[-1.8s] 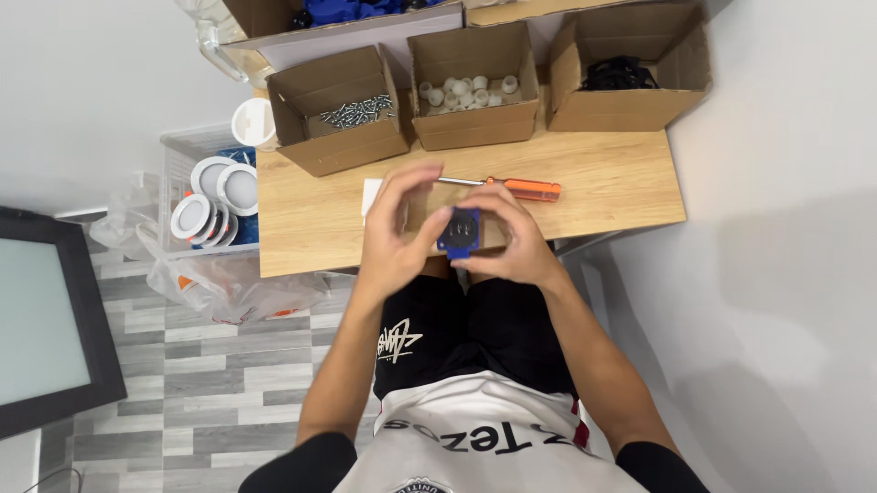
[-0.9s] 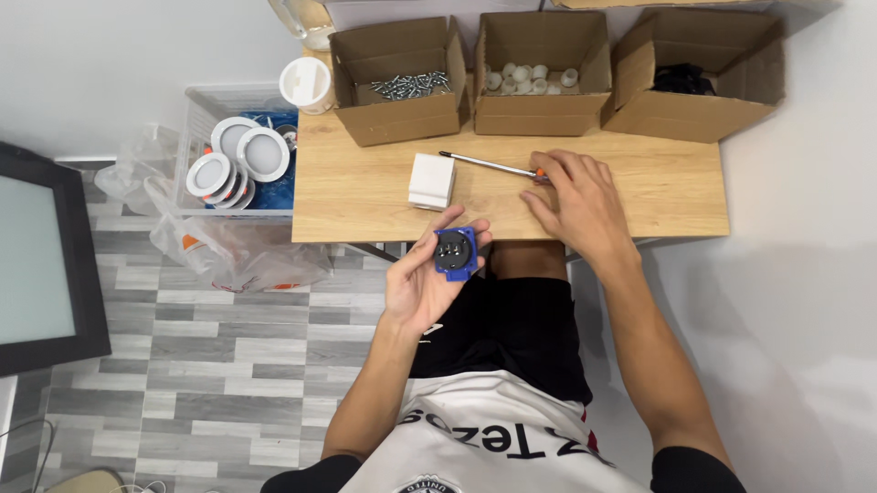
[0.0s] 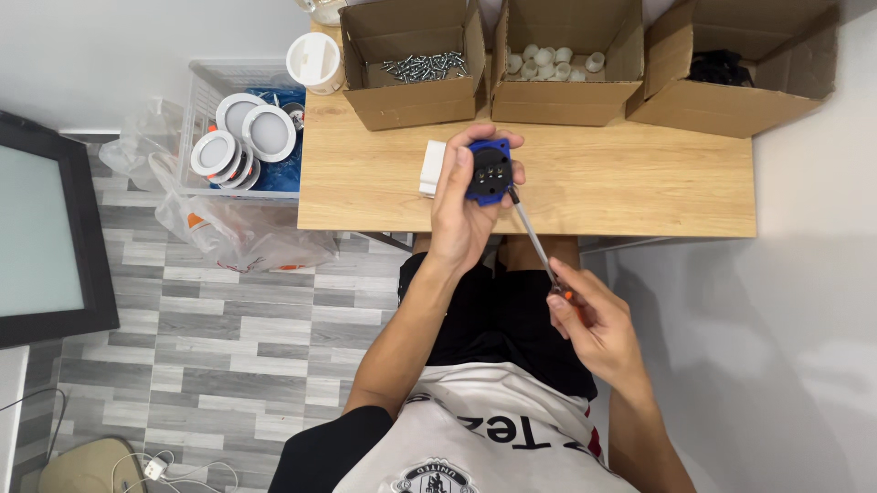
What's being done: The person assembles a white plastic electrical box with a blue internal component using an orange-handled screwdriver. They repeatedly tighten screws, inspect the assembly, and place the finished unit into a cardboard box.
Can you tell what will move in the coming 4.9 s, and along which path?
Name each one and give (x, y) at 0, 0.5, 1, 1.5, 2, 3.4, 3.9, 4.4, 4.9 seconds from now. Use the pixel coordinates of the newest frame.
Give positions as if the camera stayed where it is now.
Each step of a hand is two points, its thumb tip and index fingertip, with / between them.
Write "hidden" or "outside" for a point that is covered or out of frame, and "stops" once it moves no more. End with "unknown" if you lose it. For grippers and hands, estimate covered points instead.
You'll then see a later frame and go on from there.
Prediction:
blue socket with flip lid and black back: (489, 171) (497, 177) (500, 180) (500, 185) (501, 190) (485, 181) (494, 183) (498, 197) (500, 197)
orange-handled screwdriver: (548, 271) (557, 260) (557, 266) (554, 277) (543, 308) (538, 275) (542, 272) (535, 298) (536, 297)
left hand: (463, 152)/(488, 129) (481, 165)/(498, 145) (485, 166)/(501, 148) (485, 170)/(502, 154) (481, 170)/(500, 160) (466, 161)/(487, 156) (481, 174)/(499, 167) (482, 178)/(502, 176) (481, 182)/(504, 176)
right hand: (558, 299)/(553, 263) (558, 287)/(560, 251) (556, 294)/(559, 262) (559, 303)/(553, 268) (560, 314)/(532, 282) (541, 305)/(541, 273) (544, 300)/(542, 264) (544, 324)/(536, 283) (539, 324)/(537, 288)

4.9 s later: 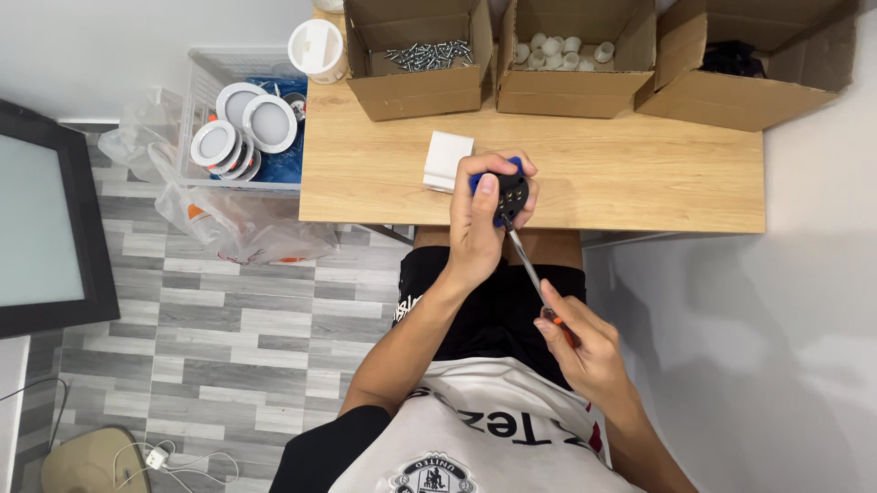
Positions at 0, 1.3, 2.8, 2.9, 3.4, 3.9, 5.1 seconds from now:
blue socket with flip lid and black back: (506, 192) (395, 72) outside outside outside outside outside
orange-handled screwdriver: (540, 293) (594, 242) outside outside outside outside outside
left hand: (486, 177)/(509, 171) (352, 92)/(393, 49) outside outside outside outside outside
right hand: (542, 320)/(541, 285) (587, 286)/(580, 248) outside outside outside outside outside

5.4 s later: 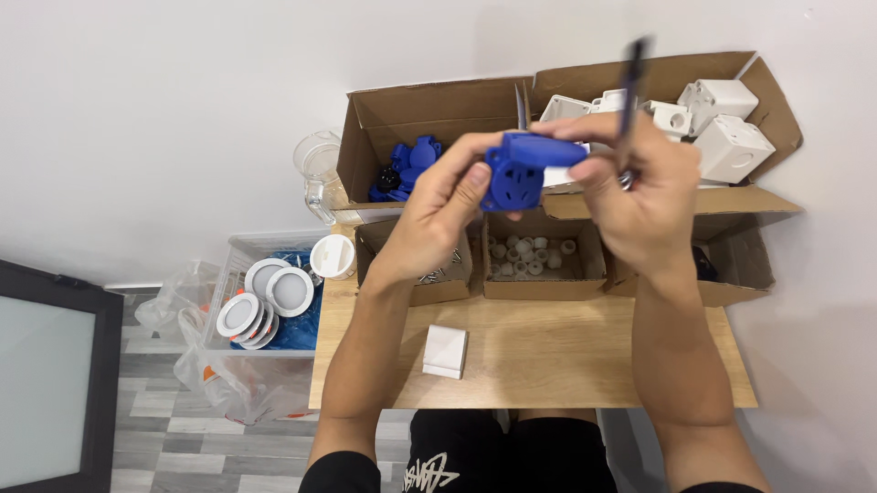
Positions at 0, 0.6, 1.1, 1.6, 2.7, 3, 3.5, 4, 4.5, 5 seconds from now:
blue socket with flip lid and black back: (518, 175) (495, 163) (508, 172) (515, 169) (503, 176) (504, 173) (494, 175) (504, 181) (501, 177) (432, 149)
orange-handled screwdriver: (626, 137) (561, 224) (600, 169) (616, 172) (642, 184) (665, 185) (658, 182) (639, 177) (638, 172) (532, 200)
left hand: (487, 170)/(518, 144) (457, 168)/(483, 123) (532, 203)/(503, 137) (528, 217)/(488, 126) (515, 219)/(484, 144) (505, 207)/(479, 135) (495, 211)/(486, 149) (501, 204)/(490, 153) (510, 208)/(488, 147) (454, 155)/(434, 128)
right hand: (579, 171)/(558, 136) (500, 216)/(530, 144) (545, 175)/(541, 131) (550, 170)/(547, 138) (551, 181)/(552, 140) (550, 185)/(559, 152) (553, 192)/(545, 133) (543, 181)/(545, 149) (545, 179)/(549, 141) (518, 217)/(515, 245)

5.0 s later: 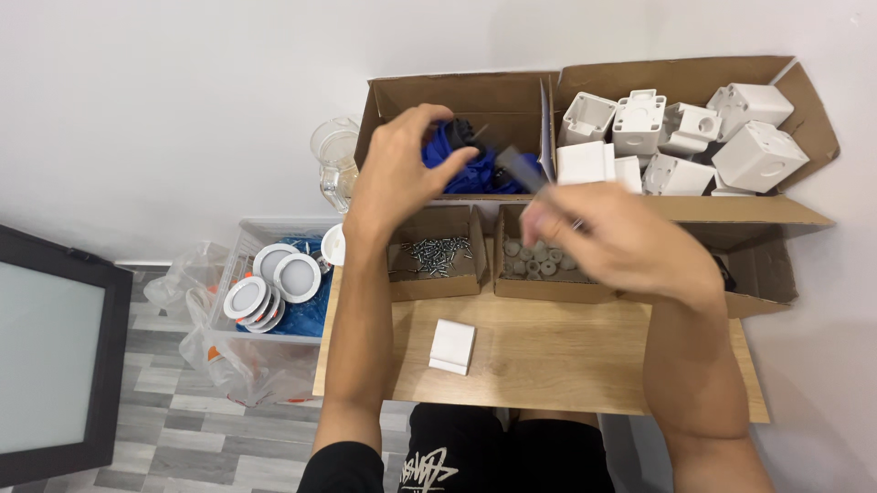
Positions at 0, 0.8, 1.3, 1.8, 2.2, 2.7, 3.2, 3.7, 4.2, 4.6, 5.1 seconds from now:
orange-handled screwdriver: (551, 200) (437, 350) (524, 267) (693, 183) (671, 183) (673, 164) (670, 177) (677, 212) (681, 200) (662, 189) (670, 120)
white plastic electrical box: (452, 346) (452, 355) (452, 299) (547, 197) (515, 181) (532, 180) (530, 205) (525, 215) (536, 220) (537, 220) (585, 145)
left hand: (472, 150)/(452, 121) (276, 103)/(268, 98) (346, 143)/(337, 120) (500, 258)/(492, 126) (514, 241)/(470, 137) (543, 256)/(487, 129) (532, 267)/(505, 158) (517, 261)/(504, 153) (534, 293)/(505, 157) (538, 270)/(517, 168) (519, 196)/(496, 142)
right hand: (536, 216)/(530, 245) (481, 362)/(433, 352) (477, 330)/(441, 262) (553, 251)/(577, 175) (550, 253)/(570, 129) (553, 229)/(574, 119) (582, 275)/(558, 140) (544, 261)/(570, 161) (560, 279)/(568, 172) (577, 273)/(556, 147) (584, 158)/(608, 105)

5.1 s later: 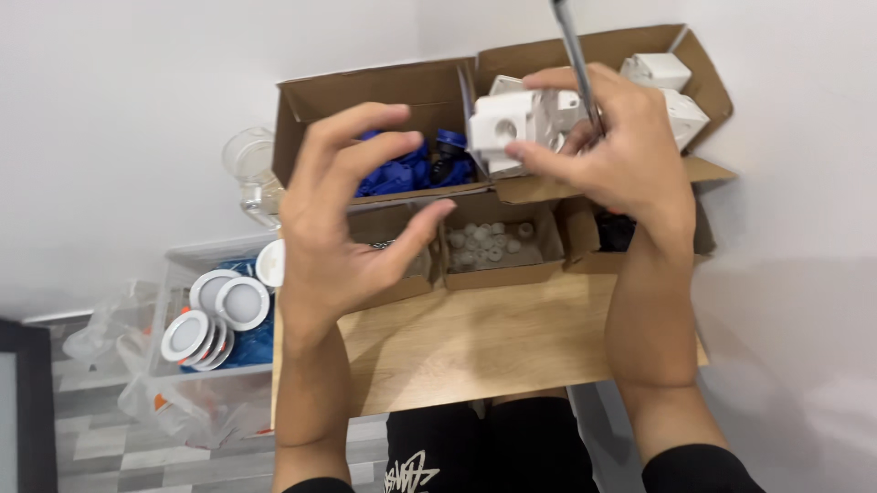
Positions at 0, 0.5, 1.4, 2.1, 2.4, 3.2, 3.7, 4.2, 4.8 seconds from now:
orange-handled screwdriver: (586, 96) (617, 97) (384, 347) (456, 340) (481, 352) (509, 347) (497, 351) (494, 360) (484, 371)
white plastic electrical box: (510, 130) (579, 144) (566, 154) hidden hidden hidden hidden hidden hidden
white electrical box with blue socket fitted: hidden hidden hidden (215, 301) (215, 301) (292, 286) (222, 328) (241, 436) (399, 450)
small white round plug: hidden hidden hidden hidden hidden hidden hidden (285, 368) (428, 392)
left hand: (448, 193)/(412, 139) (440, 180)/(413, 148) (189, 411)/(216, 354) (222, 382)/(220, 375) (248, 320)/(240, 312) (327, 294)/(316, 273) (246, 318)/(236, 316) (313, 411)/(274, 366) (436, 443)/(416, 383)
right hand: (511, 143)/(526, 86) (568, 123)/(588, 96) (383, 356)/(390, 346) (452, 336)/(449, 333) (476, 346)/(478, 341) (506, 345)/(508, 338) (491, 340)/(494, 342) (489, 351)/(491, 349) (430, 443)/(437, 372)

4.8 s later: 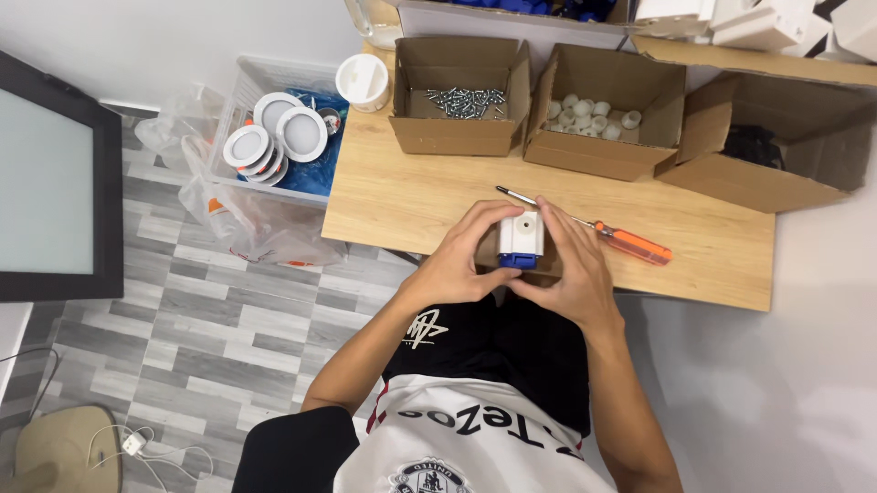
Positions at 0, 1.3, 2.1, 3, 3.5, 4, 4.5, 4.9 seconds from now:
orange-handled screwdriver: (589, 225) (589, 225) (589, 225) (589, 225) (589, 225) (589, 225) (595, 228) (653, 277)
white electrical box with blue socket fitted: (521, 240) (521, 241) (523, 242) (524, 246) (522, 243) (526, 242) (511, 226) (496, 217)
small white round plug: (526, 225) (525, 230) (526, 230) (525, 227) (560, 167) hidden hidden hidden
left hand: (519, 274)/(522, 209) (530, 283)/(504, 238) (532, 275)/(516, 208) (522, 235)/(537, 220) (561, 179)/(559, 168) (563, 207)/(567, 193) (525, 256)/(524, 214) (526, 247)/(518, 200)
right hand: (505, 277)/(544, 207) (509, 271)/(542, 216) (514, 270)/(543, 216) (505, 271)/(541, 214) (505, 274)/(542, 215) (544, 282)/(583, 231) (627, 256)/(639, 238) (718, 299)/(723, 296)

